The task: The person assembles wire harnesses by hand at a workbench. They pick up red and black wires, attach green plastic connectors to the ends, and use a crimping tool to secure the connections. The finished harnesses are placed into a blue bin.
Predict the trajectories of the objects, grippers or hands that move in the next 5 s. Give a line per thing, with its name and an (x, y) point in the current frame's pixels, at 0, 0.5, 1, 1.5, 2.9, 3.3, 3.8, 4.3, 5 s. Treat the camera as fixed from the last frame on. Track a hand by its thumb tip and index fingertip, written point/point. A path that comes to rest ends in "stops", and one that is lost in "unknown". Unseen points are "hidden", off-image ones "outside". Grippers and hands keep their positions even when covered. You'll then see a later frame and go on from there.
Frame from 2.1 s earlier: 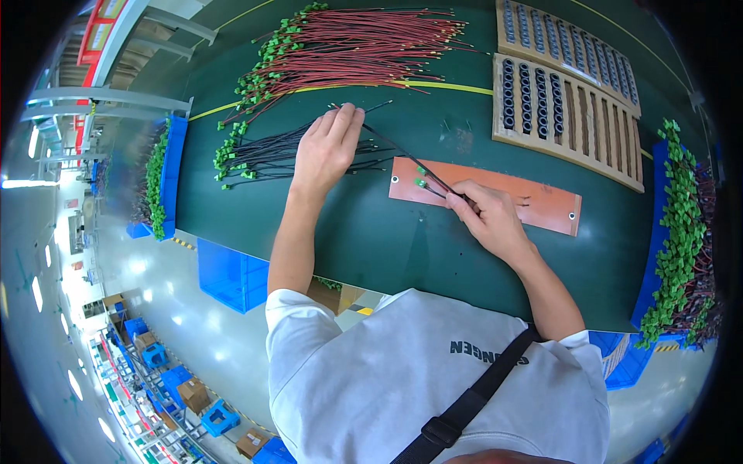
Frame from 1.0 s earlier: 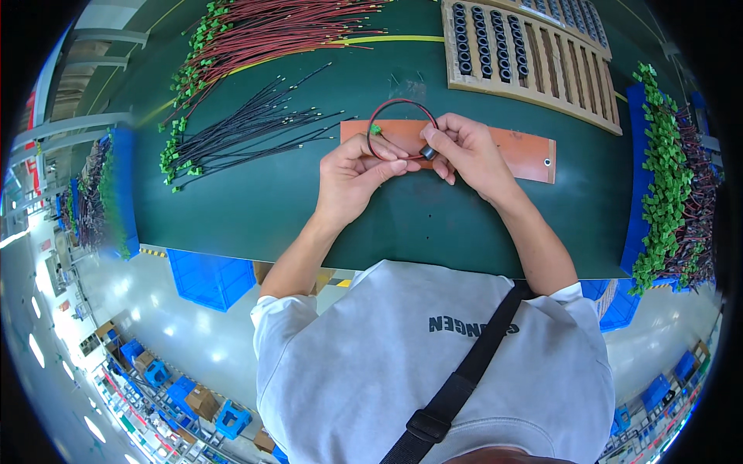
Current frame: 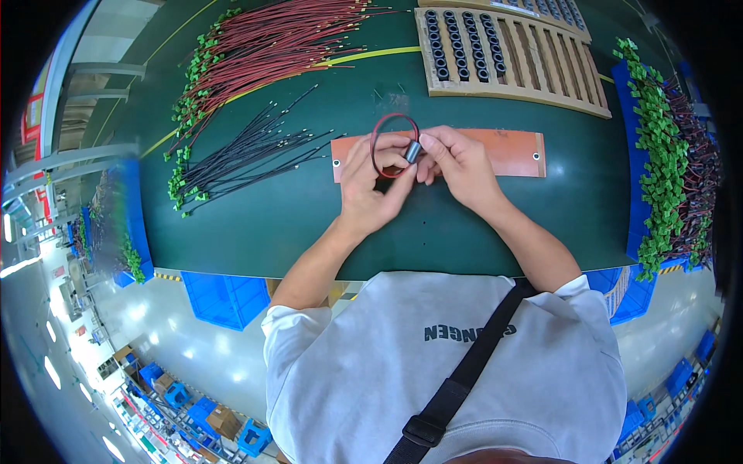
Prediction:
red and black wire harness with ferrite core: (411, 151) (426, 153) (441, 144) (442, 149) (428, 156) (431, 157) (448, 152) (462, 151) (500, 143)
left hand: (414, 167)/(408, 149) (429, 163)/(427, 144) (450, 149)/(452, 149) (447, 148)/(450, 152) (405, 174)/(404, 159) (421, 166)/(423, 158) (440, 155)/(447, 147) (464, 157)/(469, 142) (506, 144)/(505, 140)
right hand: (422, 142)/(414, 144) (491, 136)/(488, 131) (484, 143)/(481, 132) (479, 142)/(479, 146) (489, 150)/(498, 153) (485, 152)/(494, 155) (492, 149)/(503, 155) (504, 147)/(515, 155) (524, 143)/(529, 153)

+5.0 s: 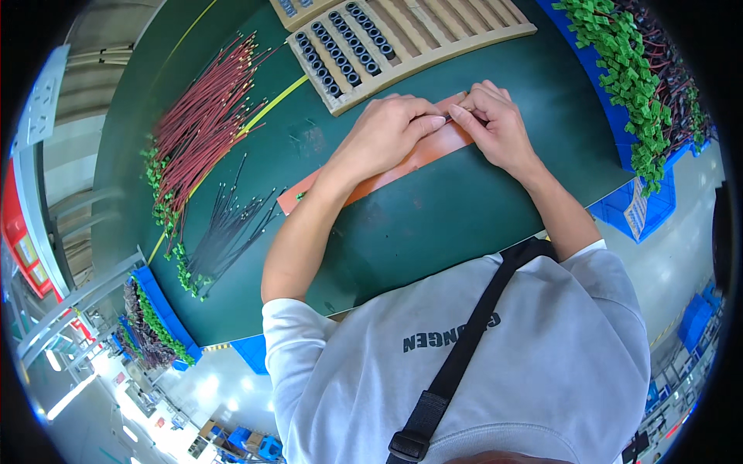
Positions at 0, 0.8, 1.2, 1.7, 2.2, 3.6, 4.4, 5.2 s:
red and black wire harness with ferrite core: (430, 123) (440, 117) (434, 130) (394, 147) (378, 177) (365, 175) (373, 176) hidden
left hand: (433, 122)/(435, 117) (446, 118)/(443, 129) (442, 123)/(439, 134) (391, 154)/(395, 133) (384, 191)/(388, 168) (370, 177)/(373, 159) (375, 199)/(365, 177) (419, 210)/(425, 204)
right hand: (455, 111)/(466, 117) (450, 100)/(463, 106) (443, 110)/(463, 117) (438, 123)/(464, 111) (426, 148)/(453, 132) (391, 168)/(382, 163) (393, 159)/(383, 162) unknown

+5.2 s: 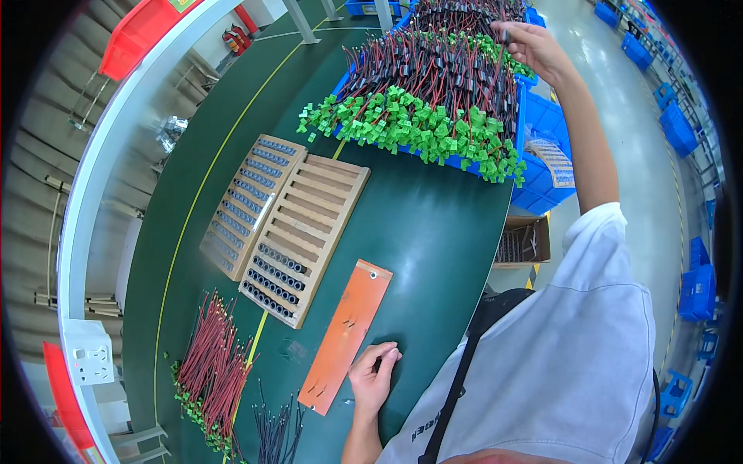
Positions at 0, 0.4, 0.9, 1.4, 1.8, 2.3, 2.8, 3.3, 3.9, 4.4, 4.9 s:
red and black wire harness with ferrite core: (504, 37) (498, 54) (499, 66) (447, 49) (429, 63) (427, 65) hidden hidden hidden hidden hidden
left hand: (393, 352)/(393, 346) (394, 352)/(395, 346) (395, 350)/(395, 345) (397, 350)/(395, 344) (398, 350)/(397, 344) (398, 351)/(397, 344) (401, 351)/(400, 344) (406, 346)/(403, 339) stops
right hand: (506, 27)/(493, 27) (491, 49)/(493, 51) (499, 71)/(492, 60) (452, 18)/(444, 6) (427, 52)/(421, 40) (427, 53)/(421, 36) (436, 45)/(431, 31) (403, 298)/(386, 276) (508, 389)/(452, 389) (529, 371)/(503, 372) (462, 364)/(475, 358)

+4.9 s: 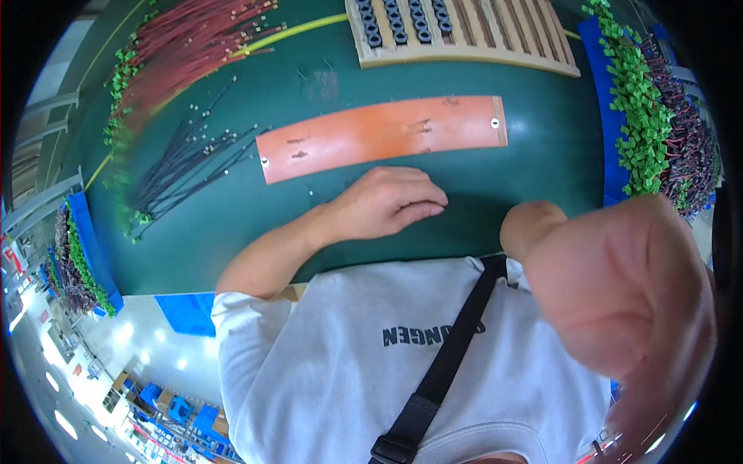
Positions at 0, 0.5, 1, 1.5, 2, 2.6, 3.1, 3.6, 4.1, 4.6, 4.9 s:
black wire with green connector: hidden hidden (163, 149) (146, 151) (96, 177) (72, 132) (169, 54) (114, 62) (50, 103) hidden (266, 149)
red wire with green connector: hidden hidden hidden hidden hidden hidden (177, 48) (122, 55) (53, 95) hidden (260, 147)
dark cylindrical ferrite core: hidden (451, 30) (454, 30) (457, 21) (456, 17) (475, 7) (467, 3) outside outside (471, 25) (497, 36)
left hand: (436, 213)/(440, 204) (435, 211)/(439, 204) (165, 148)/(164, 139) (147, 153)/(144, 149) (82, 173)/(80, 177) (68, 116)/(66, 107) (177, 62)/(176, 59) (116, 66)/(115, 58) (57, 113)/(46, 105) unknown
right hand: (675, 406)/(656, 396) (449, 30)/(464, 17) (455, 21)/(469, 18) (454, 19)/(466, 16) (454, 15)/(465, 13) (471, 11)/(476, 0) (463, 9)/outside (457, 2)/outside outside (479, 20)/(464, 13) (504, 32)/(477, 21)

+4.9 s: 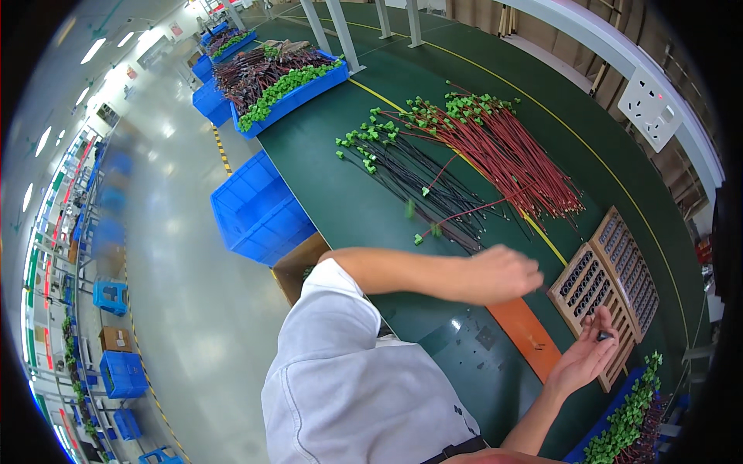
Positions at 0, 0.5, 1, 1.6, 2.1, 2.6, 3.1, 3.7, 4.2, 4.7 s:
black wire with green connector: (493, 269) (489, 324) (491, 324) (495, 310) (488, 316) (511, 331) (525, 336) (534, 359) (534, 332) (534, 340)
red wire with green connector: (493, 264) (478, 312) (481, 314) (484, 304) (482, 305) (519, 336) (530, 340) (541, 366) (541, 343) (549, 351)
dark cylindrical ferrite core: (605, 336) (565, 338) (546, 344) (548, 334) (535, 345) (554, 350) (562, 359) (516, 347) (527, 326) (529, 330)
left hand: (521, 288)/(527, 278) (517, 346)/(516, 346) (517, 344)/(515, 345) (517, 323)/(519, 324) (514, 334)/(522, 322) (508, 332)/(516, 331) (501, 333)/(497, 335) (480, 342)/(498, 333) (478, 289)/(495, 278) (485, 278)/(498, 272)
right hand: (608, 337)/(605, 325) (570, 339)/(566, 331) (544, 341)/(550, 334) (547, 338)/(554, 326) (533, 346)/(535, 332) (553, 352)/(556, 340) (552, 358)/(555, 349) (510, 348)/(511, 336) (526, 326)/(528, 314) (527, 331)/(529, 318)

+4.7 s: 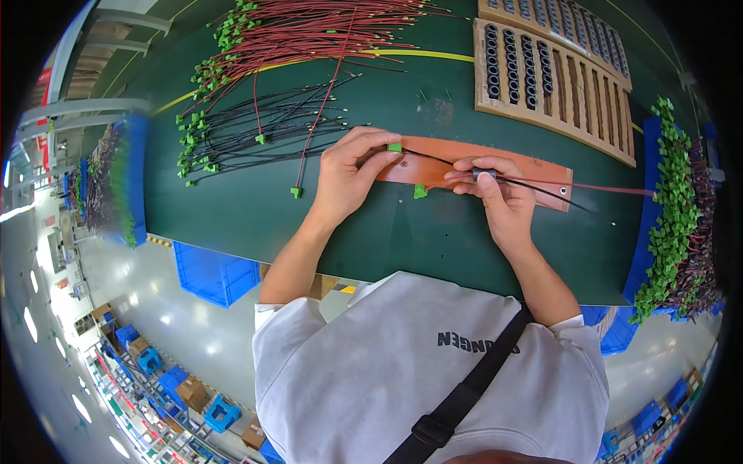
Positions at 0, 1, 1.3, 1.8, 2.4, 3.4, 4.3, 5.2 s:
black wire with green connector: (502, 179) (512, 184) (508, 184) (494, 177) (497, 185) (492, 182) (435, 145) (465, 148)
red wire with green connector: (528, 181) (513, 183) (513, 182) (500, 180) (503, 186) (493, 177) (434, 147) (468, 150)
dark cylindrical ferrite core: (484, 174) (493, 177) (490, 178) (494, 176) (483, 180) (468, 175) (460, 172) (456, 184)
left hand: (389, 155)/(396, 138) (394, 155)/(395, 139) (395, 154)/(397, 139) (432, 200)/(435, 174) (404, 171)/(401, 158) (402, 175)/(408, 140) (349, 108)/(366, 85) (382, 163)/(384, 152)
right hand: (483, 178)/(474, 160) (489, 181)/(484, 163) (486, 182)/(481, 163) (491, 180)/(487, 164) (477, 184)/(470, 167) (458, 177)/(449, 169) (449, 175)/(453, 175) (453, 170)/(454, 179)

